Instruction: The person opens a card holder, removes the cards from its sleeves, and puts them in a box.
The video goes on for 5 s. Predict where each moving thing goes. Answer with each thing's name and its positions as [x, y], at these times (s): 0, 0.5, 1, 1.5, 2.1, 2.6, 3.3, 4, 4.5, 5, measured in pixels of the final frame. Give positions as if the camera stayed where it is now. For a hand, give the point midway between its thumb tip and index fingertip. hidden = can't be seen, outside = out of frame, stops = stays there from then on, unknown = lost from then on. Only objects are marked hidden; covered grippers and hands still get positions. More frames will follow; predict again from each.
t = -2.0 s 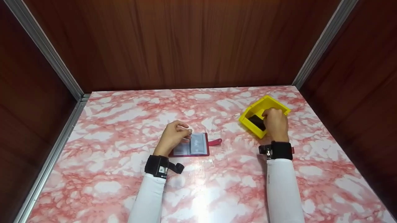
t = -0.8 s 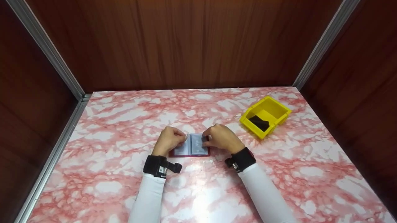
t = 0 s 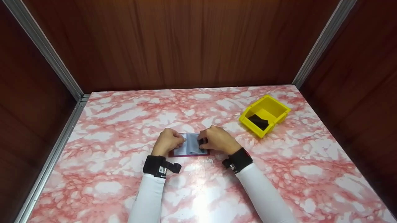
left hand: [186, 139] [187, 138] [186, 135] [177, 132] [179, 132] [190, 137] stops
right hand: [202, 142] [204, 138] [201, 137] [190, 146] [193, 143] [204, 141] stops

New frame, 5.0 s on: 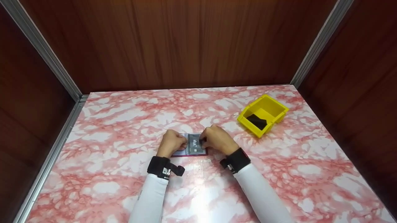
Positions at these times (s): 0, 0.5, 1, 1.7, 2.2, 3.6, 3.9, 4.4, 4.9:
black VIP card: [195, 144] [195, 143] [195, 143] [195, 143] [192, 143] [183, 139] [186, 136] [189, 135] [190, 130]
left hand: [189, 139] [190, 140] [191, 140] [191, 140] [189, 139] [183, 134] [184, 131] [188, 130] [190, 125]

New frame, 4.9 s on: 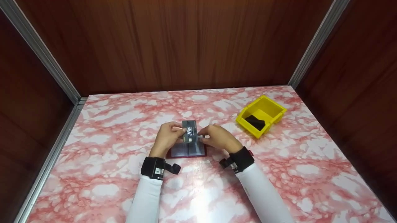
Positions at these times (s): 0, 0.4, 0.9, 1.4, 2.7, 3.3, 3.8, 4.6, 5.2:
black VIP card: [189, 131] [191, 126] [192, 127] [193, 128] [264, 108] [256, 117] [255, 118] hidden hidden
left hand: [189, 127] [190, 123] [192, 125] [192, 126] [191, 126] [192, 127] [192, 127] [190, 127] [184, 139]
right hand: [202, 136] [200, 122] [200, 125] [201, 125] [271, 106] [264, 112] [263, 113] [243, 110] [204, 138]

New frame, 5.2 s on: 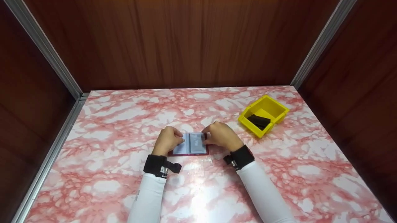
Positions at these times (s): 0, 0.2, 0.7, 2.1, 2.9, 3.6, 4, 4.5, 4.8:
left hand: [186, 137] [185, 138] [186, 139] [186, 138] [185, 137] [172, 133] [176, 133] [189, 138] [191, 139]
right hand: [206, 137] [205, 140] [204, 141] [200, 143] [198, 138] [186, 149] [189, 145] [204, 140] [205, 141]

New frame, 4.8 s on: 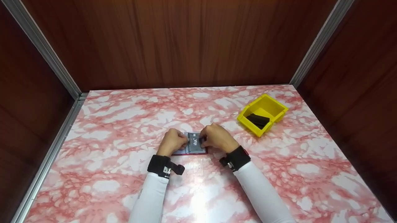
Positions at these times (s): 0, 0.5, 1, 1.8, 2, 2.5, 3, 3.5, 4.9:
black VIP card: [195, 142] [195, 142] [194, 142] [192, 141] [192, 141] [192, 141] [192, 141] [192, 141] [187, 139]

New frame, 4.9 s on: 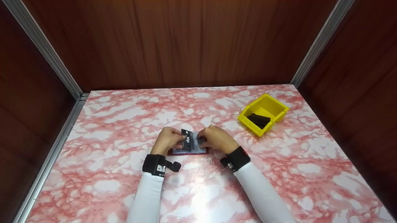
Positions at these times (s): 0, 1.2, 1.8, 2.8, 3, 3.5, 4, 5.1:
black VIP card: [187, 139] [187, 129] [189, 129] [195, 125] [197, 124] [241, 100] [268, 105] [263, 114]
left hand: [187, 135] [186, 125] [188, 125] [194, 125] stops
right hand: [202, 141] [202, 141] [202, 139] [201, 124] [204, 121] [248, 100] [277, 104] [274, 107]

